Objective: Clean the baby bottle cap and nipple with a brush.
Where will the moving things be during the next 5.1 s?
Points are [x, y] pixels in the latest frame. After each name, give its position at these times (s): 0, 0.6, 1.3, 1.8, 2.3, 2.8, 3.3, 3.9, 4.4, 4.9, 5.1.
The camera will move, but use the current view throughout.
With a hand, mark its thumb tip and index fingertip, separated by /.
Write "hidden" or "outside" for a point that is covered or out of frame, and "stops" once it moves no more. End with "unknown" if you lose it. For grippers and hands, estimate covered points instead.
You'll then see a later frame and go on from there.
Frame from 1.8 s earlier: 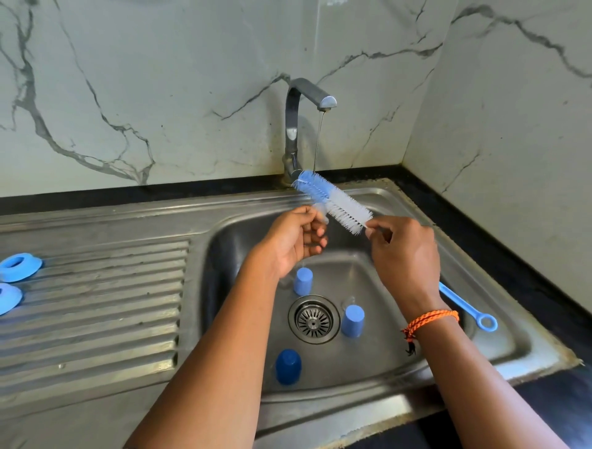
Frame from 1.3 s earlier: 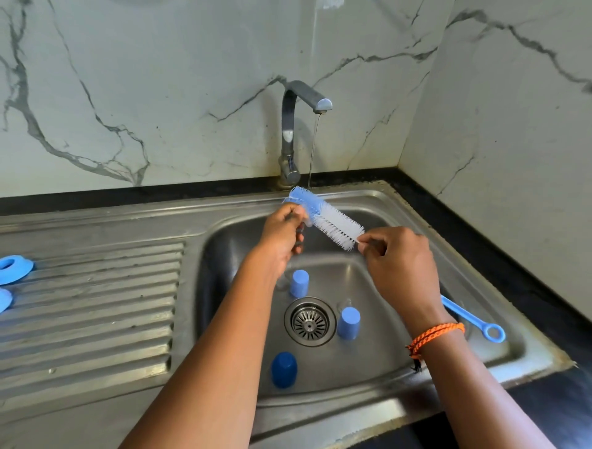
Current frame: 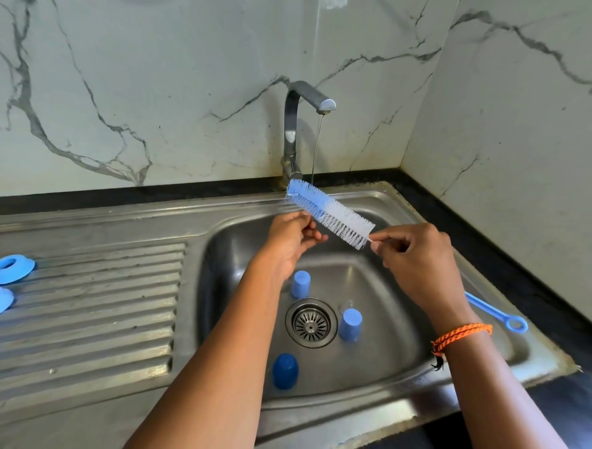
blue and white bottle brush: [339, 218] [345, 213] [337, 214] [349, 206] [347, 216] [342, 224] [327, 223] [332, 227] [342, 225] stops
clear silicone bottle nipple: [306, 212] [296, 205] [288, 206] [298, 205] [295, 205] [287, 205] [280, 207] [277, 206] [290, 207] [283, 211] [283, 212]
left hand: [309, 219]/[319, 218] [293, 213]/[301, 209] [292, 209]/[299, 208] [296, 207]/[303, 205] [290, 210]/[294, 206] [282, 203]/[284, 202] [280, 207]/[283, 210] [273, 201]/[280, 214] [287, 214]/[286, 202] [276, 194]/[281, 219] [278, 196]/[280, 223]
right hand: [380, 241]/[370, 237] [385, 235]/[377, 230] [379, 233]/[370, 227] [390, 231]/[383, 235] [392, 238]/[387, 239] [388, 245]/[382, 244] [371, 243]/[361, 236] [382, 248]/[372, 241] [387, 245]/[379, 247] [391, 246]/[381, 240] [391, 245]/[382, 238]

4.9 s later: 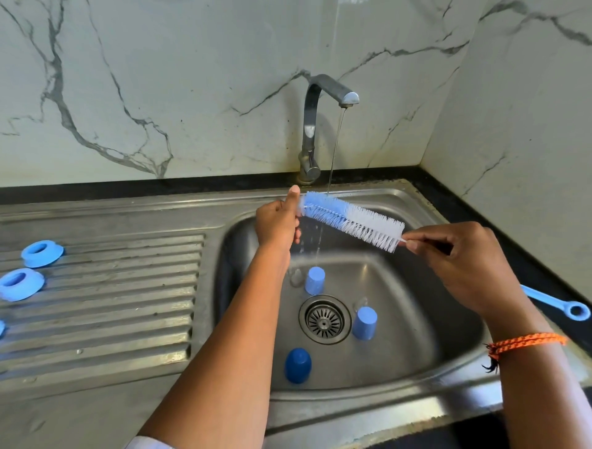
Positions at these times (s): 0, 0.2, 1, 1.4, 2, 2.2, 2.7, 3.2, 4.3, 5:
blue and white bottle brush: [361, 224] [361, 225] [362, 217] [362, 213] [353, 219] [354, 216] [352, 221] [358, 226] [372, 205] [305, 229]
clear silicone bottle nipple: [301, 206] [300, 207] [301, 198] [293, 197] [297, 195] [292, 197] [293, 203] [300, 202] [318, 207] [195, 210]
left hand: [294, 188]/[298, 214] [296, 191]/[297, 217] [295, 186]/[303, 211] [286, 193]/[297, 203] [292, 189]/[303, 207] [287, 189]/[293, 210] [289, 194]/[288, 215] [300, 203]/[305, 207] [321, 203]/[325, 209] [177, 216]/[197, 205]
right hand: [411, 244]/[401, 238] [412, 243]/[402, 236] [414, 240]/[405, 238] [414, 239]/[406, 250] [398, 244]/[393, 249] [397, 242]/[391, 237] [399, 246]/[394, 255] [402, 250]/[398, 258] [412, 241]/[400, 252] [358, 255]/[355, 266]

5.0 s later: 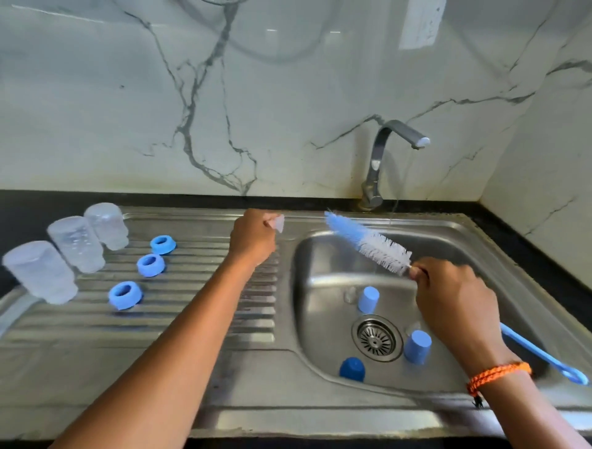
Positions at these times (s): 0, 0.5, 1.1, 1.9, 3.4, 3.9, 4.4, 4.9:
blue and white bottle brush: [375, 247] [337, 244] [385, 235] [412, 241] [419, 241] [419, 238] [432, 229] [412, 242]
clear silicone bottle nipple: [278, 223] [213, 241] stops
clear silicone bottle nipple: [351, 295] [351, 295] [351, 295] [345, 305] [366, 219] [388, 231] [389, 231] [371, 228]
left hand: [267, 226]/[282, 219] [209, 240]/[214, 236] [281, 201]/[286, 205] [345, 309]/[343, 300] [368, 222]/[371, 220] [393, 231]/[399, 228] [385, 230]/[391, 232] [370, 226]/[377, 225]
right hand: [422, 274]/[419, 284] [380, 265]/[372, 280] [428, 264]/[416, 272] [453, 270]/[459, 294] [454, 268]/[450, 278] [448, 265]/[442, 272] [460, 257]/[456, 267] [443, 269]/[437, 276]

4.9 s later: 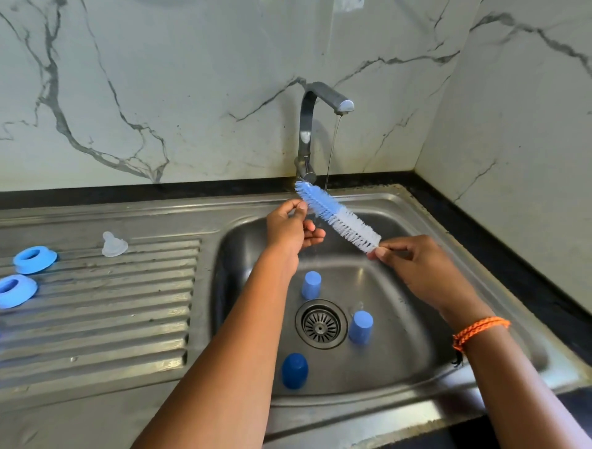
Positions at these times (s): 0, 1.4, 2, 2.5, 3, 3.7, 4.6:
blue and white bottle brush: [345, 222] [355, 206] [355, 220] [350, 209] [380, 217] [357, 222] [355, 218]
clear silicone bottle nipple: [305, 209] [351, 224] [306, 204] [331, 218] [322, 207] [319, 209] [329, 214]
left hand: [302, 208]/[310, 206] [344, 221]/[355, 231] [302, 210]/[315, 209] [327, 218]/[336, 226] [322, 212]/[320, 207] [316, 215]/[320, 216] [333, 218]/[335, 220]
right hand: [378, 249]/[371, 257] [387, 237]/[378, 242] [390, 244]/[386, 258] [381, 238]/[373, 246] [416, 241]/[403, 246] [394, 248]/[386, 250] [385, 245]/[378, 245]

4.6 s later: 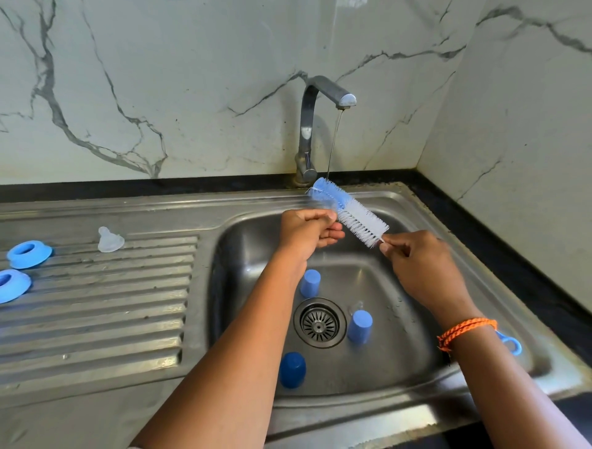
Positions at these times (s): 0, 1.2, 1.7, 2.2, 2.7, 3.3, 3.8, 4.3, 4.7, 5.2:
blue and white bottle brush: [355, 216] [374, 213] [360, 227] [362, 231] [362, 227] [373, 220] [358, 215] [356, 221] [358, 209] [360, 218]
clear silicone bottle nipple: [329, 211] [301, 207] [305, 205] [310, 206] [302, 207] [301, 206] [337, 217] [322, 210] [338, 214] [314, 209]
left hand: [333, 216]/[335, 217] [293, 217]/[295, 211] [298, 211]/[300, 208] [305, 211]/[304, 205] [299, 210]/[309, 214] [292, 212]/[296, 210] [330, 221]/[332, 221] [316, 215]/[319, 215] [331, 217]/[334, 218] [307, 213]/[310, 213]
right hand: [386, 244]/[378, 244] [408, 240]/[399, 234] [400, 257]/[385, 255] [400, 258]/[387, 259] [405, 251]/[391, 253] [412, 246]/[399, 247] [391, 244]/[386, 247] [391, 248]/[381, 244] [390, 240]/[381, 244] [396, 244]/[385, 239]

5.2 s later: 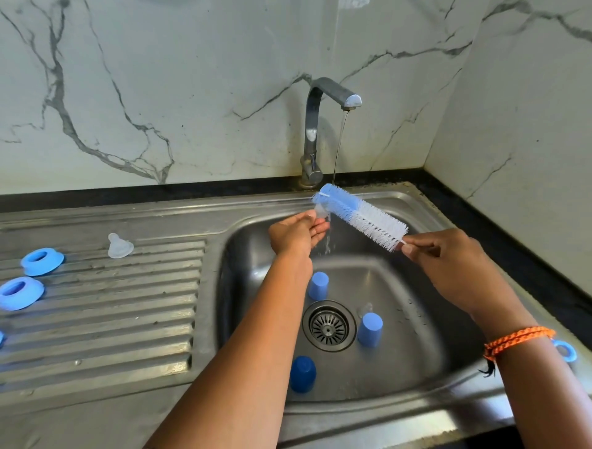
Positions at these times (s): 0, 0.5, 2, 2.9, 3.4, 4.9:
blue and white bottle brush: [368, 219] [364, 217] [384, 211] [374, 233] [374, 245] [374, 231]
right hand: [405, 245]/[394, 240] [400, 243]/[391, 247] [419, 238]/[410, 235] [416, 261]/[406, 263] [422, 272]/[407, 265] [416, 259]/[404, 257]

